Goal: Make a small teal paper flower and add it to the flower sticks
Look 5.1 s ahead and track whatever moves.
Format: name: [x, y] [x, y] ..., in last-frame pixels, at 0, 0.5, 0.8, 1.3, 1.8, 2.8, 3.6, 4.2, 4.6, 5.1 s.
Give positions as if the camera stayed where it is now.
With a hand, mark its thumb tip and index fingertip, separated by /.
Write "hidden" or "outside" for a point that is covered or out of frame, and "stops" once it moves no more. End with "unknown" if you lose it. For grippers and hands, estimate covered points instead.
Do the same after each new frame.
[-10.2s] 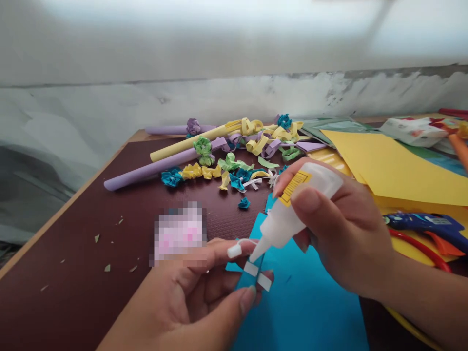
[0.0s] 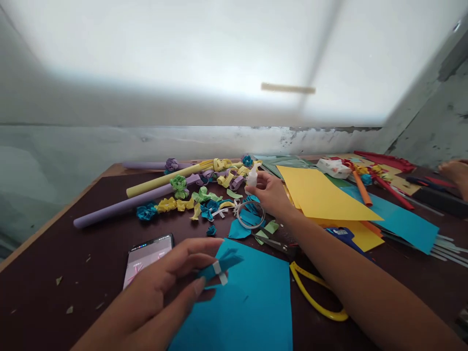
small white glue bottle: [252, 177] [242, 186] [239, 184] [217, 194] [217, 194] [217, 194] [217, 194] [217, 194] [217, 194] [222, 192]
folded teal paper flower with white band: [219, 268] [195, 256] [191, 254] [181, 251] [191, 262] [189, 273] [186, 284] [190, 272] [199, 282] [192, 271]
left hand: [214, 263]/[218, 244] [188, 259]/[191, 251] unknown
right hand: [242, 186]/[248, 178] [241, 192]/[242, 186] [240, 193]/[242, 187] [206, 250]/[205, 230] [199, 271]/[197, 272] [193, 266]/[198, 256] [195, 295]/[186, 293] [215, 217]/[214, 208] [218, 198]/[217, 189] unknown

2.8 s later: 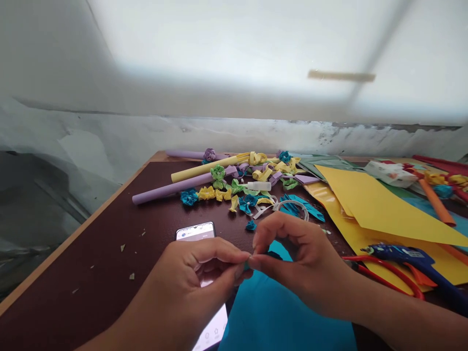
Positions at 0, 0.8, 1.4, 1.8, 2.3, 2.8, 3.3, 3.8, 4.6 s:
small white glue bottle: [258, 186] [258, 186] [258, 186] [254, 187] [261, 185] [269, 184] [279, 183] stops
folded teal paper flower with white band: [248, 264] [248, 276] [251, 264] [260, 277] [251, 263] [240, 246] [245, 238] [233, 229] [227, 229]
left hand: [255, 263]/[257, 264] [249, 275]/[247, 293] [247, 263]/[247, 273] [246, 273]/[260, 282] [244, 264]/[243, 278] [247, 251]/[244, 253] [241, 246]/[243, 242] [196, 188]/[178, 243] [215, 237]/[224, 231]
right hand: [250, 258]/[257, 249] [262, 291]/[252, 287] [271, 210]/[265, 199] [255, 191]/[254, 182] unknown

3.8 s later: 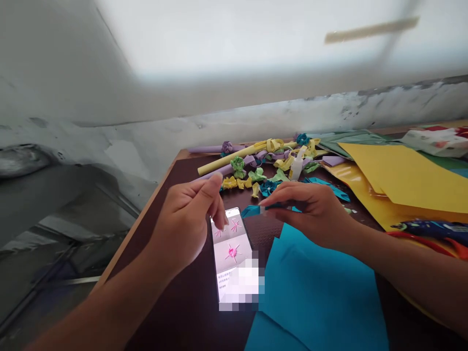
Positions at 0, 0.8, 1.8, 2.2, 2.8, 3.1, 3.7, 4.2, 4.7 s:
folded teal paper flower with white band: [259, 210] [253, 211] [252, 214] [251, 210] [255, 217] [255, 214] [249, 214] [254, 213] [255, 211]
left hand: [226, 178]/[218, 220] [243, 217]/[251, 212] [259, 233]/[253, 196] [256, 218]/[238, 201] [251, 230]/[256, 212] [254, 235]/[258, 206] [246, 222]/[252, 212] [255, 223]/[254, 206] [251, 217]/[256, 208]
right hand: [267, 212]/[260, 207] [263, 216]/[255, 208] [264, 212]/[260, 199] [268, 209]/[262, 197] [263, 215]/[261, 214] [264, 215]/[259, 214] [253, 230]/[249, 209] [259, 221]/[257, 214] [264, 216]/[270, 206]

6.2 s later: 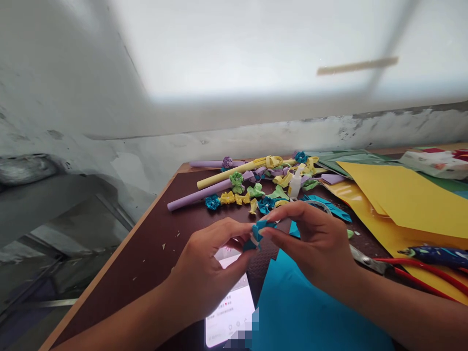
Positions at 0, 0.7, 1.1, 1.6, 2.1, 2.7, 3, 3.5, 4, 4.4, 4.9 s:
folded teal paper flower with white band: [256, 234] [253, 233] [252, 235] [252, 238] [254, 238] [254, 240] [254, 240] [255, 243] [255, 245] [254, 236] [251, 234]
left hand: [252, 249]/[264, 234] [243, 245]/[248, 237] [238, 247]/[252, 248] [242, 245]/[253, 249] [244, 246]/[256, 248] [243, 248]/[257, 252] [242, 250]/[256, 252] [242, 250]/[256, 255] [243, 245]/[252, 254] [246, 241]/[252, 240] [238, 238]/[250, 240]
right hand: [264, 231]/[269, 222] [265, 228]/[272, 222] [265, 228]/[266, 225] [270, 235]/[265, 234] [262, 236]/[263, 232] [261, 235]/[263, 231] [262, 234]/[264, 234] [261, 233]/[263, 232] [261, 244]/[268, 238] [265, 237]/[268, 241] [264, 245]/[257, 247]

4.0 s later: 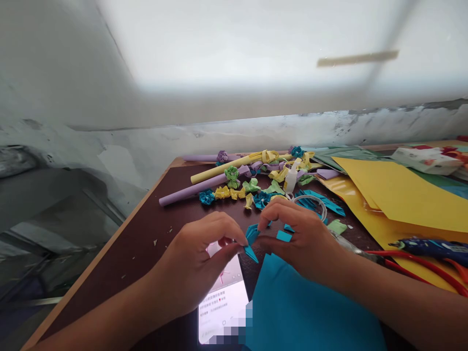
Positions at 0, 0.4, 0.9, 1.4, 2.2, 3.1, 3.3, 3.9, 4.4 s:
folded teal paper flower with white band: [250, 241] [249, 232] [245, 229] [244, 222] [248, 226] [246, 223] [246, 224] [247, 225] [251, 223]
left hand: [237, 241]/[246, 250] [240, 237]/[247, 235] [233, 233]/[245, 236] [233, 231]/[244, 232] [237, 238]/[253, 230] [235, 236]/[251, 227] [232, 234]/[252, 230] [234, 242]/[253, 231] [243, 232]/[253, 227]
right hand: [256, 240]/[263, 233] [261, 232]/[263, 236] [259, 241]/[252, 242] [254, 230]/[253, 227] [253, 230]/[240, 225] [251, 228]/[241, 224] [250, 227]/[243, 221] [251, 230]/[245, 226] [252, 225]/[244, 220]

